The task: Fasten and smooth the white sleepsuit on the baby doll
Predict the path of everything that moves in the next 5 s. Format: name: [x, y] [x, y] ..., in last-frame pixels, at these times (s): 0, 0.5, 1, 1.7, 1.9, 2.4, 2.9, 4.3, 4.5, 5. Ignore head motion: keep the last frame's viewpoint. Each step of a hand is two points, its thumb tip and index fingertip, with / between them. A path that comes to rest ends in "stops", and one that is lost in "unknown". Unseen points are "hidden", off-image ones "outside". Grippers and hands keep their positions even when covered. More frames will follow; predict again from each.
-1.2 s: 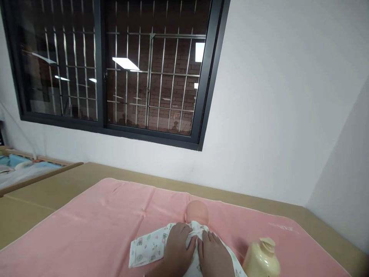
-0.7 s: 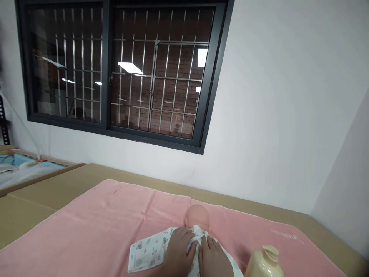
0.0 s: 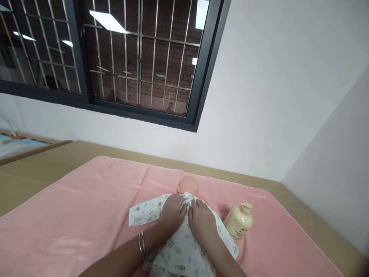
left hand: [185, 202]/[185, 202] [184, 202]/[187, 199] [184, 201]/[185, 198] [183, 201]/[184, 201] [183, 202]/[182, 198] [183, 202]/[183, 195] [184, 202]/[183, 196] [182, 201]/[182, 201] [182, 202]/[185, 199] [182, 201]/[184, 196]
right hand: [192, 206]/[191, 202] [191, 206]/[191, 197] [189, 205]/[190, 197] [190, 207]/[188, 201] [190, 206]/[191, 201] [190, 204]/[193, 196] [191, 207]/[196, 198] [191, 206]/[193, 197] [192, 206]/[192, 194] [190, 205]/[191, 195]

